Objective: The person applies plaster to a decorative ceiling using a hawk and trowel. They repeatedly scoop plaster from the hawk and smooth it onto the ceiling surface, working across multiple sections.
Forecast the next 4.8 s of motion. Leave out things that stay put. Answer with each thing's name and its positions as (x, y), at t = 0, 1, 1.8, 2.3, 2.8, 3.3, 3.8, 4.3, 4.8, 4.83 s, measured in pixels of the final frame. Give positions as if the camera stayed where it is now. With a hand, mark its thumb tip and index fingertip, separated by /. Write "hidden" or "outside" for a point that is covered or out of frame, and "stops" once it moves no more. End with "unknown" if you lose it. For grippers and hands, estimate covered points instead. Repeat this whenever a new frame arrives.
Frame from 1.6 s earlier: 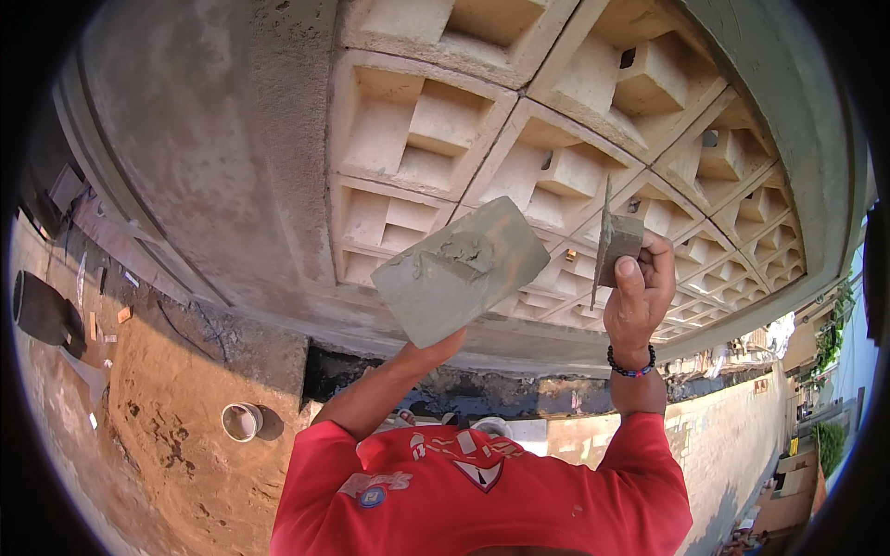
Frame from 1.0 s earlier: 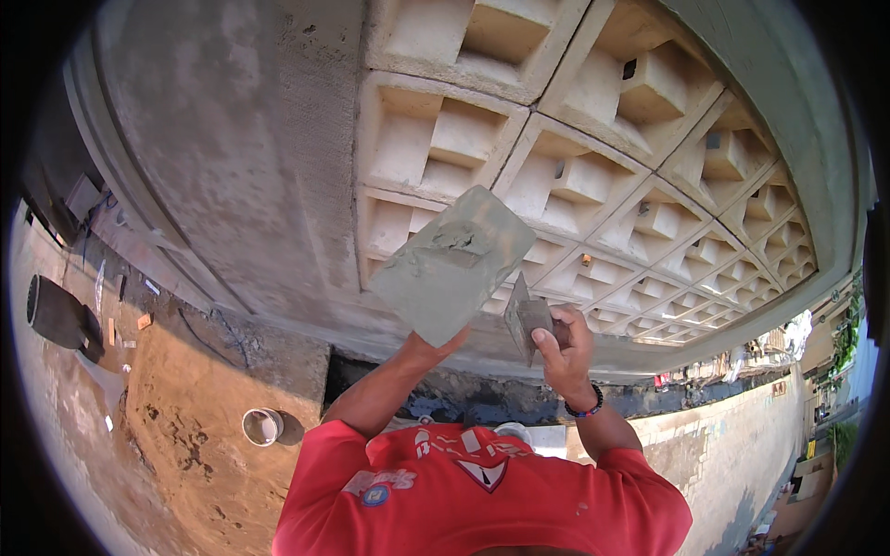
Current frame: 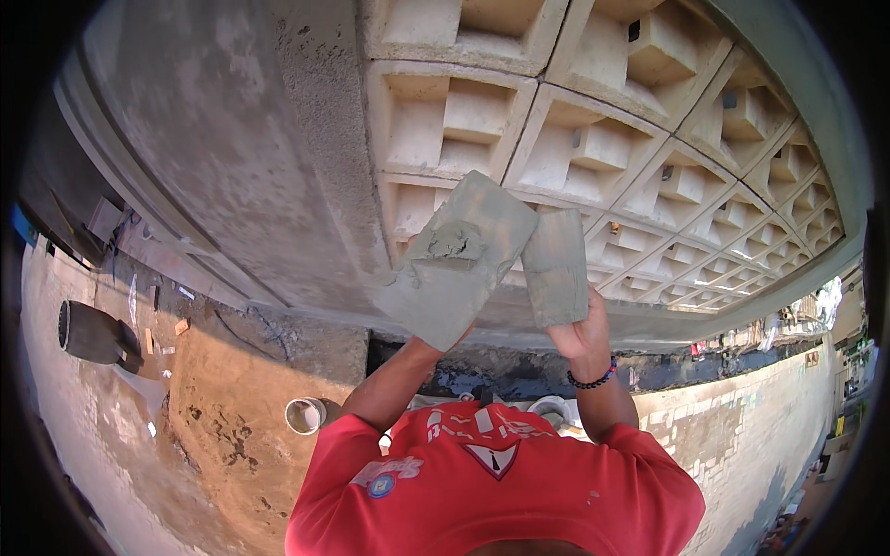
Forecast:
large rectangular plaster hawk: (453, 259) (441, 266) (460, 266) (433, 259) (379, 272) (319, 292) (317, 301) (320, 298) (308, 303) (306, 307)
small rectangular plastering trowel: (555, 267) (511, 321) (496, 306) (593, 252) (688, 107) (644, 18) outside (659, 25) outside outside
left hand: (473, 288)/(464, 260) (470, 285)/(448, 248) (448, 276)/(446, 253) (446, 283)/(445, 251) (385, 294)/(381, 274) (333, 315)/(326, 294) (331, 321)/(321, 298) (330, 318)/(329, 299) (317, 321)/(315, 304) (315, 324)/(313, 307)
right hand: (578, 281)/(554, 262) (535, 313)/(524, 286) (519, 299)/(508, 269) (608, 272)/(594, 233) (705, 143)/(700, 108) (661, 42)/(667, 33) outside (668, 40)/(675, 42) outside outside

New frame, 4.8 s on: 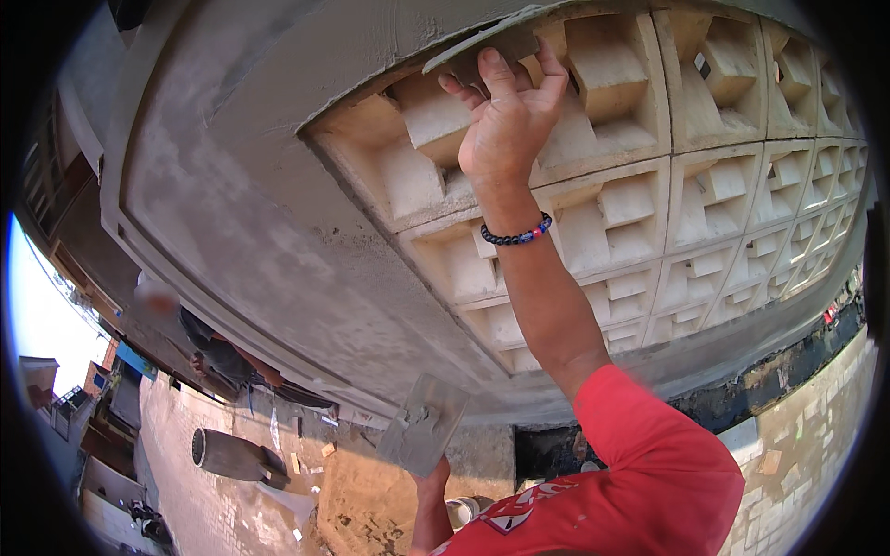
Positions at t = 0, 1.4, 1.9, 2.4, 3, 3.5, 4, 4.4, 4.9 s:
large rectangular plaster hawk: (423, 425) (414, 438) (429, 421) (410, 433) (395, 442) (413, 419) (436, 401) (440, 401) (441, 411)
small rectangular plastering trowel: (489, 42) (670, 41) (675, 4) (413, 54) (272, 191) (492, 66) outside outside outside
left hand: (432, 437)/(429, 425) (430, 444)/(423, 433) (442, 433)/(430, 420) (422, 441)/(413, 429) (407, 448)/(395, 438) (428, 430)/(412, 417) (450, 415)/(433, 403) (455, 415)/(438, 401) (454, 424)/(437, 408)
right hand: (489, 53)/(529, 39) (688, 64)/(696, 35) (681, 14)/outside (424, 68)/(439, 26) (281, 198)/(284, 164) (526, 80)/(507, 42) outside outside outside

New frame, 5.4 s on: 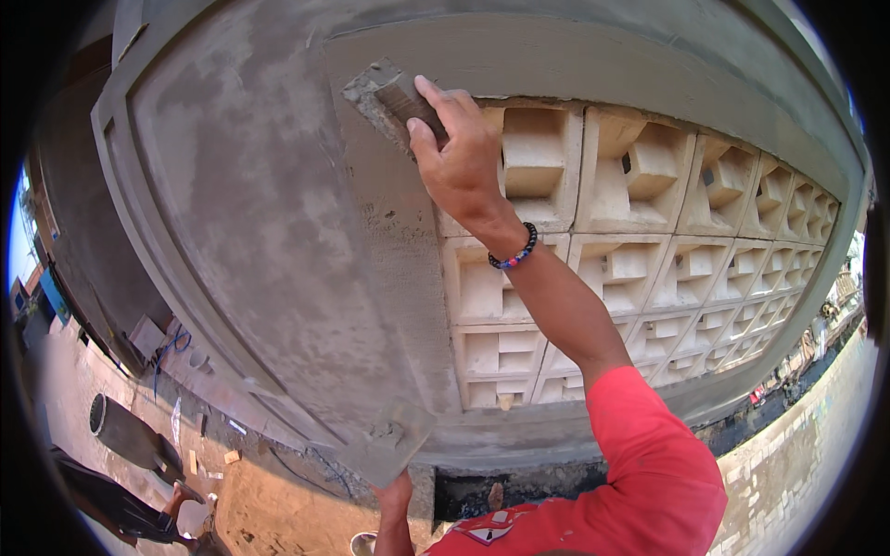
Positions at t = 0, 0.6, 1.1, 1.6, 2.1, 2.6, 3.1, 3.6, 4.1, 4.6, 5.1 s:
small rectangular plastering trowel: (392, 108) (481, 44) (414, 255) (465, 148) (449, 154) (476, 184) (400, 172) (385, 63) (450, 220) (451, 144) (479, 265)
right hand: (419, 126)/(423, 83) (499, 54)/(500, 18) (443, 250)/(419, 226) (477, 161)/(485, 130) (459, 172)/(467, 140) (493, 200)/(503, 158) (429, 190)/(409, 159) (407, 59)/(376, 15) (466, 232)/(466, 195) (461, 155)/(469, 123) (482, 272)/(491, 235)

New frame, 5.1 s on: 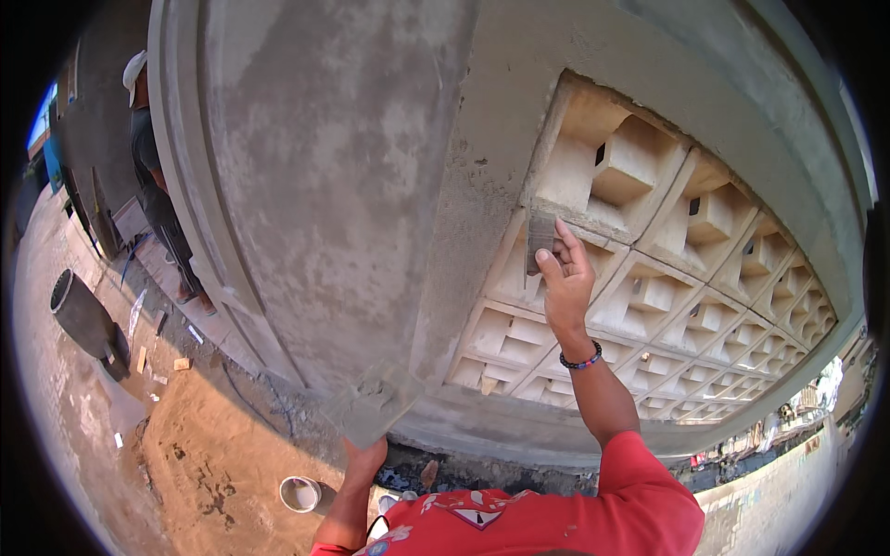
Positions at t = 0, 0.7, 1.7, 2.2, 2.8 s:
large rectangular plaster hawk: (371, 400) (364, 401) (353, 416) (369, 410) (397, 406)
small rectangular plastering trowel: (538, 245) (480, 227) (600, 109) (679, 145) (766, 233)
left hand: (379, 418)/(377, 405) (375, 418)/(374, 405) (362, 428)/(357, 411) (379, 425)/(373, 408) (408, 424)/(402, 407)
right hand: (541, 253)/(557, 220) (500, 244)/(485, 215) (589, 117)/(608, 117) (671, 152)/(679, 151) (755, 234)/(757, 231)

